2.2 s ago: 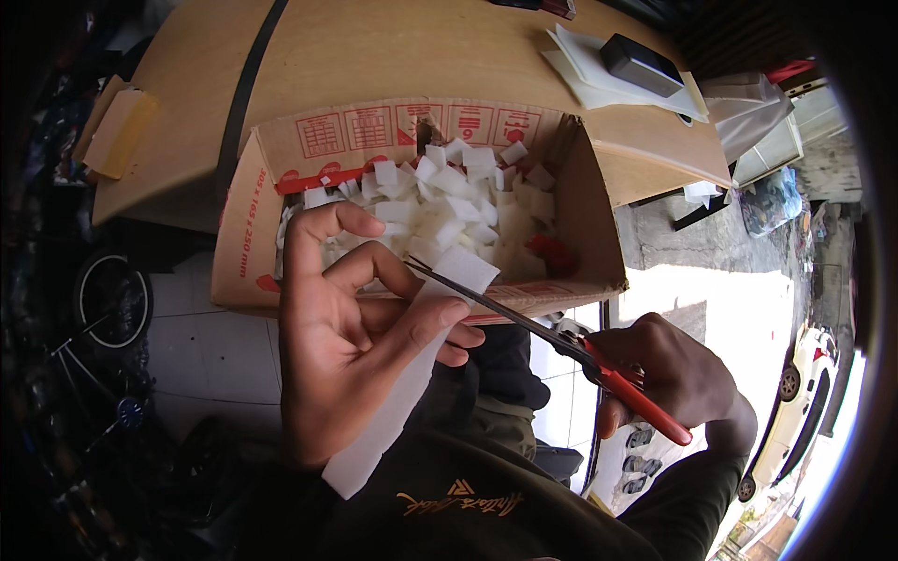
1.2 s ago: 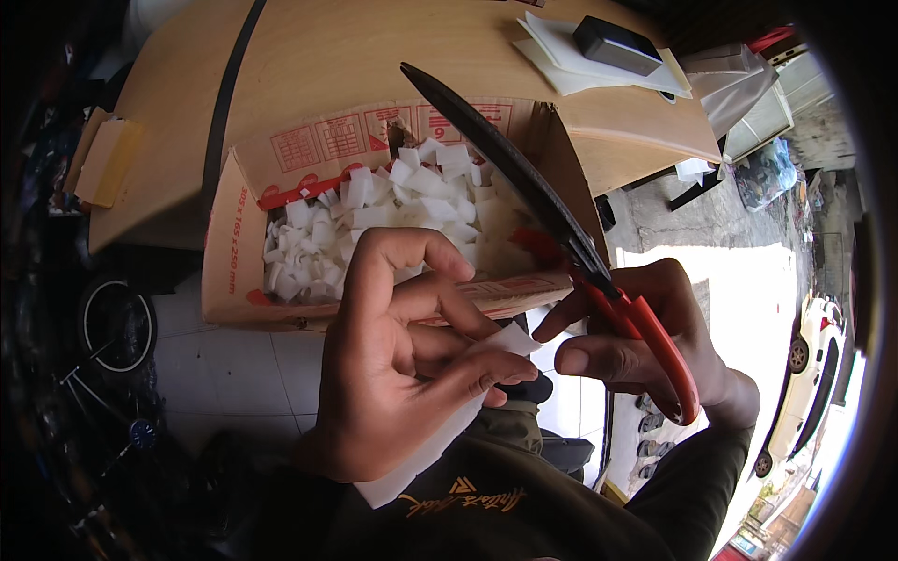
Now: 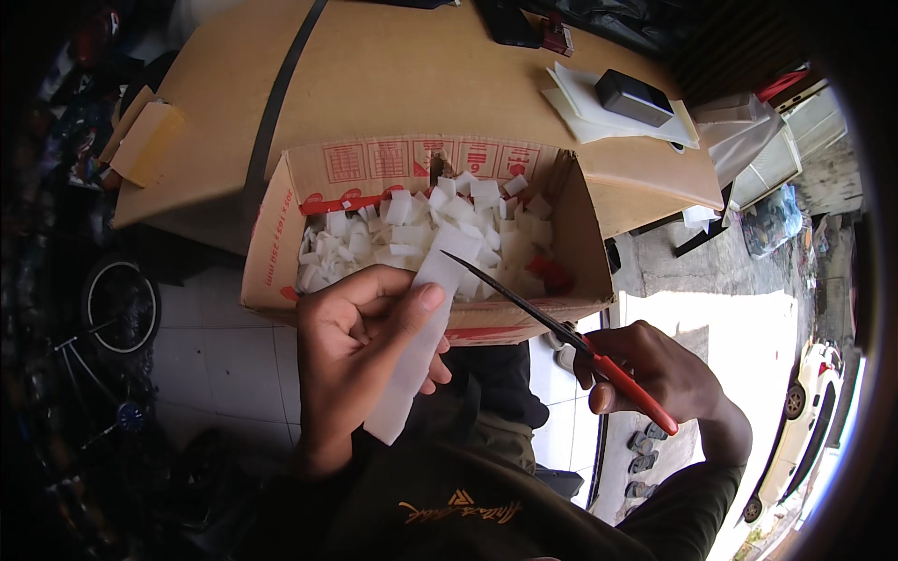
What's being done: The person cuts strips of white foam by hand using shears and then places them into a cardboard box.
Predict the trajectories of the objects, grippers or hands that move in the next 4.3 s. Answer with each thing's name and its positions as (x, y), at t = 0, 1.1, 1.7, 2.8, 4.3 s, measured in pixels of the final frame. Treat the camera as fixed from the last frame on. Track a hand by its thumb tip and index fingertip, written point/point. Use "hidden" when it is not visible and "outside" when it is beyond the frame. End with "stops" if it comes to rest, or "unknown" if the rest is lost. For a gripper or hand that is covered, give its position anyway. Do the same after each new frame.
red-handled shears: (582, 346) (577, 326) (568, 351) (556, 356) (574, 319)
narrow white foam strip: (418, 339) (412, 333) (426, 333) (423, 329) (508, 396)
left hand: (435, 287)/(437, 300) (429, 299)/(433, 291) (444, 302)/(436, 288) (439, 307)/(376, 254) (507, 399)/(496, 382)
right hand: (578, 409)/(601, 385) (568, 385)/(592, 374) (571, 425)/(598, 382) (557, 413)/(581, 384) (557, 371)/(559, 357)

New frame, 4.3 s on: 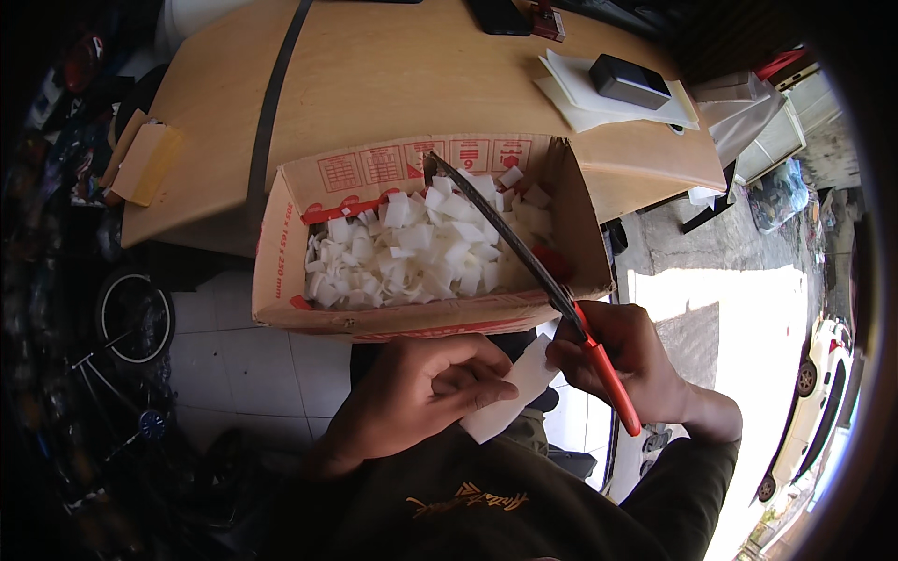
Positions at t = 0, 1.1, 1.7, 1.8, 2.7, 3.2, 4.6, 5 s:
red-handled shears: (572, 314) (570, 353) (577, 344) (579, 335) (569, 357) (558, 342) (557, 342) (570, 343)
narrow white foam strip: (511, 390) (438, 318) (416, 305) (408, 301) (409, 270) (437, 270) (430, 283) (426, 272)
left hand: (510, 393)/(500, 376) (428, 309)/(433, 317) (414, 298)/(402, 289) (412, 289)/(395, 277) (389, 279)/(381, 258) (431, 298)/(423, 257) (433, 293)/(407, 264) (415, 279)/(407, 272)
right hand: (557, 365)/(559, 351) (561, 415)/(593, 387) (569, 407)/(602, 377) (569, 399)/(605, 375) (567, 428)/(589, 384) (545, 392)/(571, 380) (548, 400)/(580, 382) (567, 419)/(579, 376)

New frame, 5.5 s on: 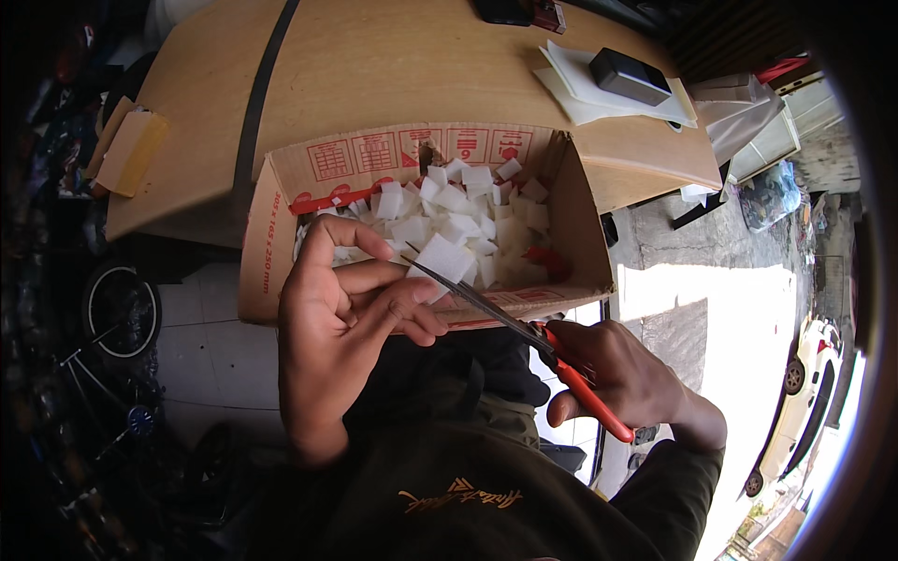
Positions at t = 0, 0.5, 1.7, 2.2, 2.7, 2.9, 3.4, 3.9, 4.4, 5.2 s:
red-handled shears: (547, 351) (538, 340) (552, 329) (585, 307) (560, 334) (574, 329) (649, 318) (622, 290) (576, 305) (523, 312)
narrow white foam strip: (436, 269) (433, 278) hidden hidden hidden (433, 237) hidden hidden hidden hidden
left hand: (416, 278)/(377, 253) (419, 277)/(376, 246) (434, 283)/(424, 279) (355, 266)/(347, 257) (464, 271)/(455, 197) (434, 249)/(437, 226) (288, 219)/(256, 176) (360, 164)/(334, 117) (606, 92)/(609, 52) (628, 80)/(602, 35)
right hand: (540, 429)/(571, 370) (533, 404)/(568, 372) (538, 385)/(558, 380) (583, 346)/(583, 375) (610, 375)/(571, 396) (623, 366)/(549, 377) (684, 362)/(613, 346) (628, 297)/(597, 325) (568, 307)/(561, 337) (516, 313)/(509, 343)

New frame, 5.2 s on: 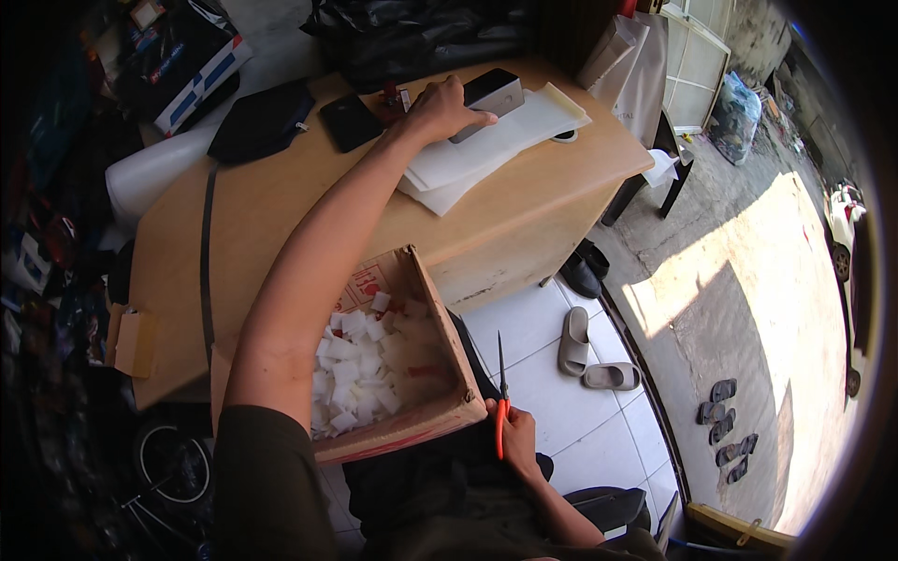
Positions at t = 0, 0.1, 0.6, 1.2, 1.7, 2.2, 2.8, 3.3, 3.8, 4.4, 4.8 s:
red-handled shears: (502, 397) (501, 395) (632, 249) (602, 119) (596, 123) (602, 127) stops
black and gray rectangular box: (485, 101) (477, 96) (471, 102) (465, 104) (468, 103) (470, 104) (461, 97) (464, 70) (507, 81) (513, 96) (522, 108)
wide white foam sheet: (494, 140) (494, 140) (494, 140) (494, 140) (494, 140) (495, 134) (492, 130) (502, 131) (512, 153) (522, 144) (524, 158)
wide white foam sheet: hidden hidden hidden hidden hidden hidden hidden hidden (450, 193) (509, 150) (509, 150)
left hand: (493, 124)/(453, 93) (489, 118)/(448, 89) (480, 120)/(438, 105) (479, 122)/(432, 105) (481, 122)/(434, 102) (481, 122)/(435, 104) (481, 111)/(435, 101) (489, 74)/(459, 83) (522, 80)/(514, 95) (531, 98)/(507, 114) (541, 119)/(506, 112)
right hand: (491, 401)/(499, 430) (490, 402)/(497, 429) (607, 258)/(614, 281) (605, 129)/(617, 135) (605, 128)/(608, 129) (567, 94)/(573, 97) (572, 83)/(556, 92) (589, 91)/(572, 91) (575, 95)/(549, 104) (537, 143)/(547, 116) (536, 158)/(537, 144)

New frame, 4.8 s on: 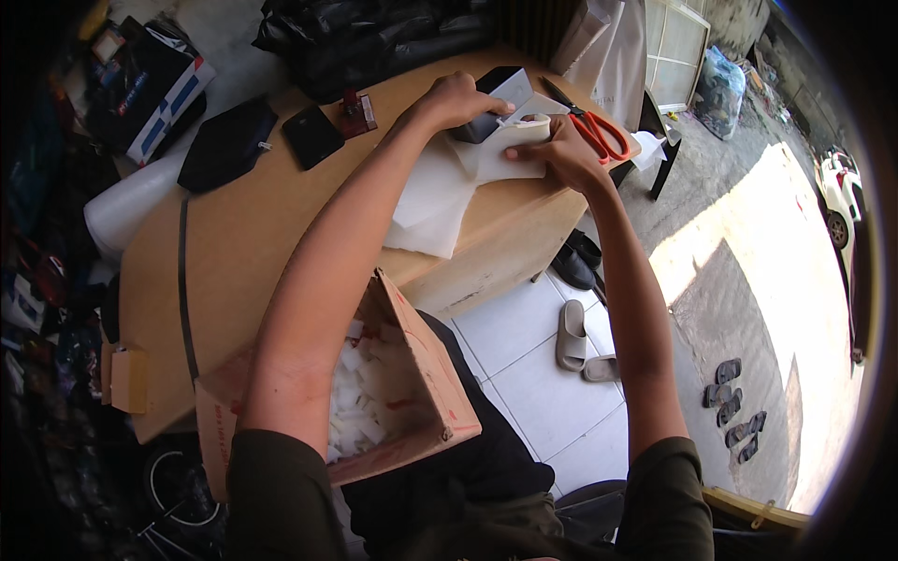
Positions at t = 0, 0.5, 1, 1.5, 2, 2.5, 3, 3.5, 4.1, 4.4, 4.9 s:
red-handled shears: (581, 116) (581, 116) (581, 116) (581, 116) (581, 116) (581, 116) (578, 115) (576, 113) (593, 121) (662, 150) (564, 440)
black and gray rectangular box: (494, 102) (499, 110) (492, 107) (470, 109) (468, 128) (456, 137) (453, 139) stops
wide white foam sheet: (498, 157) (521, 207) (549, 248) (543, 271) (547, 280) (574, 268) (523, 338) (190, 392) (217, 442) (241, 461) (297, 440)
left hand: (513, 113)/(476, 109) (514, 132)/(471, 87) (509, 123)/(460, 88) (484, 127)/(443, 108) (476, 153)/(431, 119) (491, 107)/(423, 89) (516, 118)/(496, 98) (132, 378)/(128, 337) (180, 463)/(172, 429) (183, 463)/(180, 434) (203, 418)/(165, 390)
right hand: (511, 156)/(511, 140) (549, 210)/(551, 190) (554, 191)/(546, 162) (508, 226)/(475, 171) (508, 223)/(476, 171) (543, 202)/(542, 162) (558, 12)/outside (591, 139)/(606, 138) (601, 149)/(614, 153) (663, 175)/(658, 178) (546, 465)/(538, 453)

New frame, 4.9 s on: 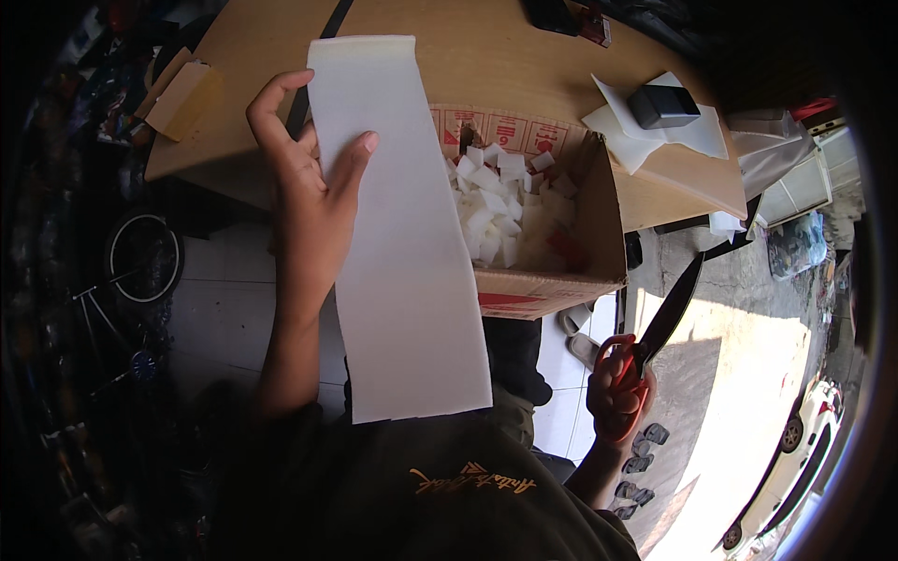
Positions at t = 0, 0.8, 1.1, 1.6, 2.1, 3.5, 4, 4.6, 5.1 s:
red-handled shears: (640, 353) (546, 457) (596, 390) (541, 358) (558, 339) (512, 439) (515, 429) (511, 420) (513, 419)
wide white foam sheet: (400, 231) (445, 290) (483, 285) (478, 249) (482, 258) (507, 274) (510, 285) (513, 294) (516, 300)
left hand: (379, 138)/(332, 86) (456, 208)/(379, 72) (515, 286)/(466, 104) (451, 248)/(420, 147) (454, 376)/(451, 361) (501, 378)/(495, 371) (508, 398)/(501, 383) (498, 377)/(493, 360) (500, 373)/(495, 360)
right hand: (627, 364)/(615, 354) (537, 495)/(528, 439) (592, 452)/(538, 387) (508, 366)/(517, 374) (516, 356)/(528, 354) (477, 469)/(496, 428) (479, 469)/(496, 426) (474, 452)/(501, 437) (484, 459)/(507, 393)

